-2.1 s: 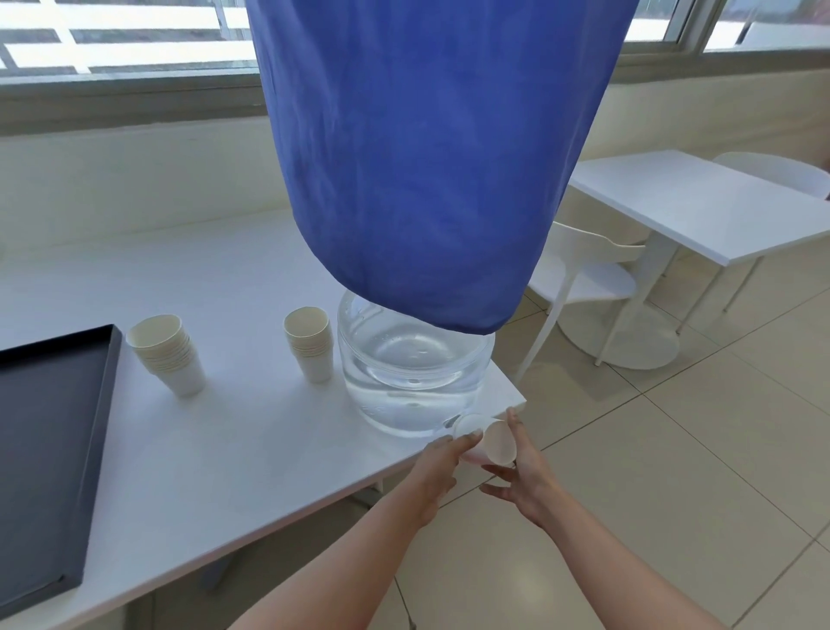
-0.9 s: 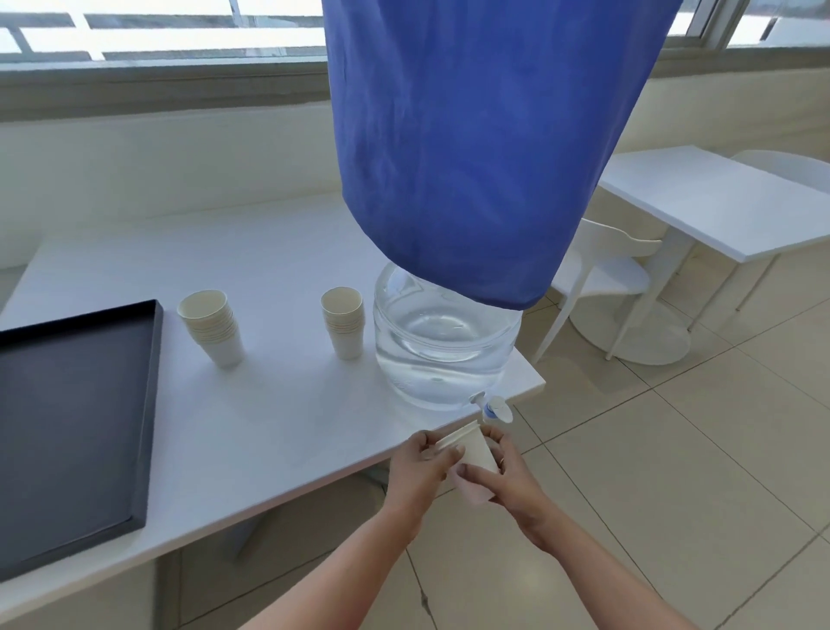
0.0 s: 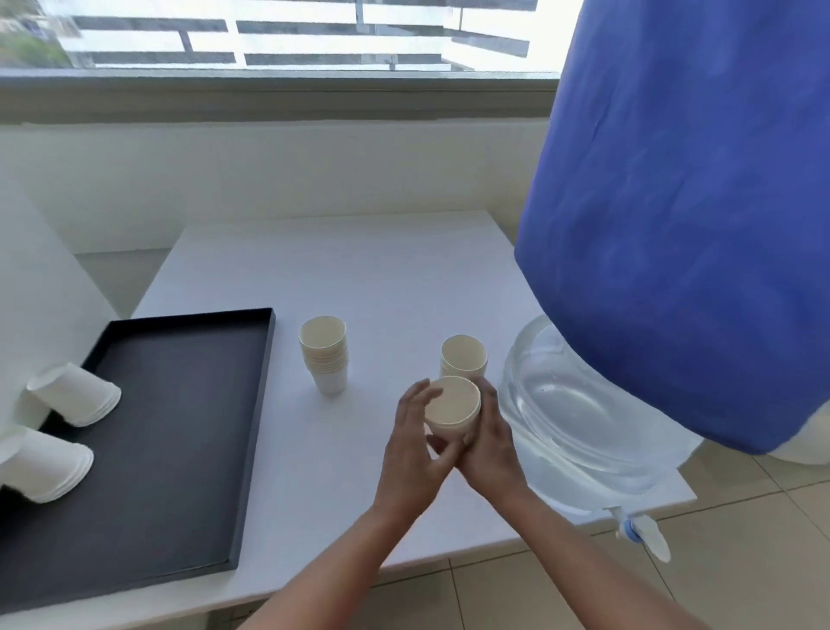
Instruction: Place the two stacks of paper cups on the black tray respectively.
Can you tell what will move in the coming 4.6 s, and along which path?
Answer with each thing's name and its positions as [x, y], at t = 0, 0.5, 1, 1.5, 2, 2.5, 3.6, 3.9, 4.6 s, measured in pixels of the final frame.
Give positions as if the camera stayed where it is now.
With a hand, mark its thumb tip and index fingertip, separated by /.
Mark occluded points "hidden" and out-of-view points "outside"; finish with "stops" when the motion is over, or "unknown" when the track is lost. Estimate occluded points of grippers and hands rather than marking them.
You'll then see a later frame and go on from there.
white paper cup: [453, 407] [466, 326] [469, 330] [457, 343] [438, 336] hidden hidden hidden hidden
tall stack of paper cups: [326, 353] [326, 353] [326, 353] [326, 353] [326, 353] [326, 353] [324, 344] [302, 325] [279, 368]
left hand: [462, 434]/[446, 388] [414, 424]/[394, 392] [386, 452]/[366, 415] [384, 452]/[365, 413] [379, 446]/[364, 411] [336, 398]/[314, 383] [345, 363]/[315, 340] [331, 348]/[297, 318] [305, 406]/[259, 337]
right hand: [424, 436]/[463, 376] [432, 342]/[484, 299] [440, 341]/[484, 310] [433, 367]/[478, 329] [421, 365]/[454, 326] [386, 362]/[411, 321] [359, 346]/[383, 305] [335, 324]/[341, 344] [280, 324]/[266, 357]

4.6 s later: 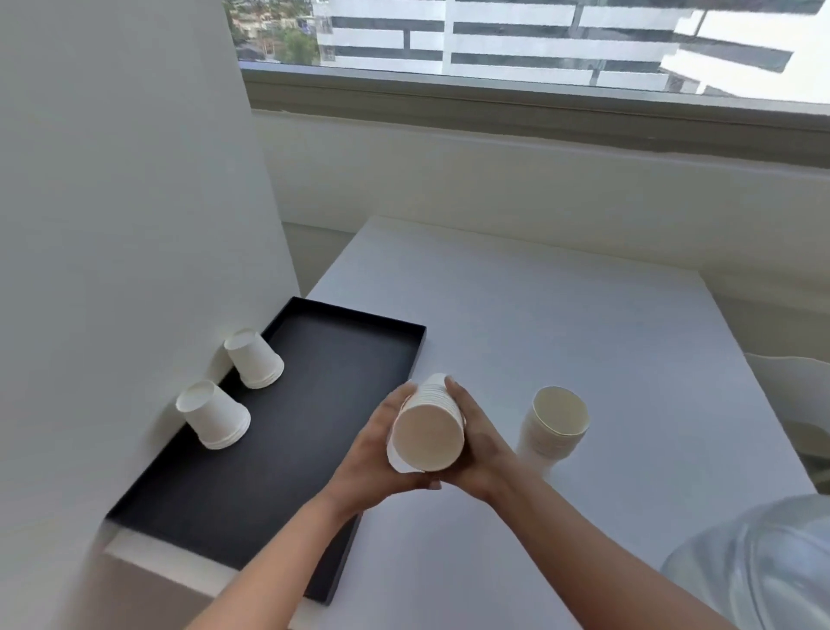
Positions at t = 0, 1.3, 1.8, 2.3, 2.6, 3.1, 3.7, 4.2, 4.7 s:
tall stack of paper cups: [428, 426] [286, 374] [291, 362] [255, 381] [264, 404] [271, 413] [216, 402] [197, 402] [198, 406]
short stack of upside-down cups: [213, 414] [226, 412] [280, 433] [277, 447] hidden hidden hidden hidden hidden
left hand: [444, 485]/[418, 385] [241, 414]/[205, 405] [288, 448]/[264, 416] [288, 451]/[260, 414] [292, 461]/[258, 408] [299, 444]/[266, 403] [253, 421]/[211, 405] [235, 413]/[188, 414] [231, 431]/[207, 445]
right hand: [441, 377]/[414, 401] [271, 361]/[300, 361] [259, 365]/[320, 338] [230, 420]/[271, 358] [241, 439]/[272, 376] [254, 452]/[285, 394] [260, 438]/[290, 396] [265, 437]/[291, 401] [270, 442]/[294, 407]

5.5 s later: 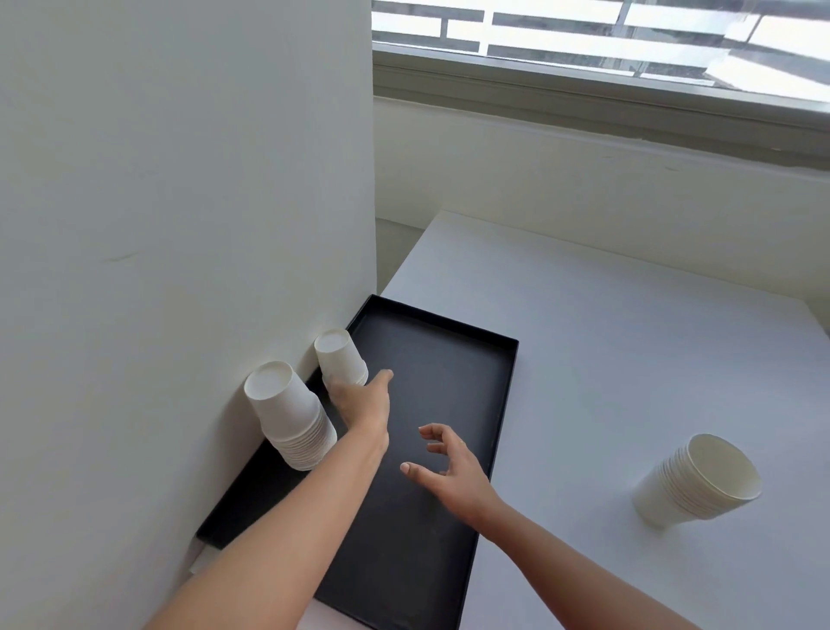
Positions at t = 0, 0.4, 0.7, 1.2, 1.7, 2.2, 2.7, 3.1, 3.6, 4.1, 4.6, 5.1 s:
tall stack of paper cups: [696, 481] [696, 481] [696, 481] [696, 481] [696, 481] [696, 481] [696, 481] [696, 481] [694, 460] [545, 394] [507, 388] [479, 351]
short stack of upside-down cups: [340, 359] [347, 346] [346, 347] [393, 358] [407, 360] [429, 393] [456, 418] [447, 418] stops
left hand: [388, 371]/[345, 370] [374, 357]/[328, 332] [370, 361]/[340, 339] [398, 359]/[387, 347] [414, 367]/[401, 367] [433, 386]/[419, 390] [454, 410]/[435, 387] [453, 422]/[415, 375] [463, 425]/[423, 375] [501, 402]/[477, 381] [513, 421]/[496, 403] [465, 365]/[471, 354]
right hand: [403, 461]/[417, 428] [416, 451]/[430, 420] [416, 449]/[430, 420] [425, 445]/[439, 419] [455, 437]/[467, 419] [503, 449]/[510, 438] [592, 508]/[599, 529] [636, 499]/[706, 511] [640, 463]/[709, 473] [533, 423]/[576, 375] [508, 419]/[506, 358] [479, 371]/[513, 326]

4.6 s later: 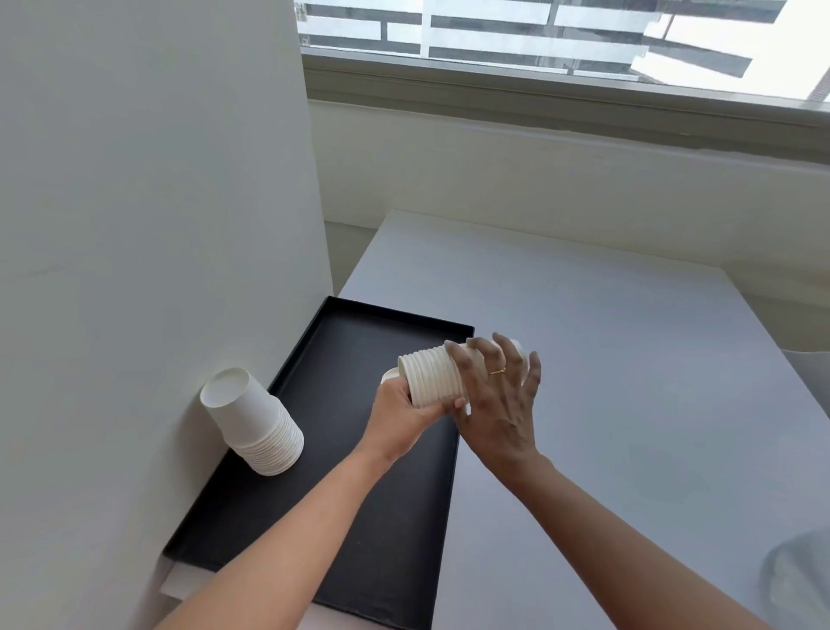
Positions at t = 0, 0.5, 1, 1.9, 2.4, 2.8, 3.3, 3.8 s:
tall stack of paper cups: [456, 370] [426, 337] [437, 329] [404, 366] [403, 367] [372, 360] [309, 348] [296, 335]
left hand: [465, 401]/[449, 386] [414, 352]/[420, 342] [386, 332]/[414, 346] [388, 364]/[387, 361] [419, 390]/[387, 352] [392, 374]/[357, 344] [331, 352]/[281, 340] [306, 359]/[266, 348]
right hand: [464, 400]/[454, 342] [429, 357]/[459, 312] [396, 350]/[432, 319] [377, 395]/[419, 348] [385, 398]/[414, 356] [380, 411]/[400, 365] [381, 413]/[394, 386] [392, 415]/[404, 392]

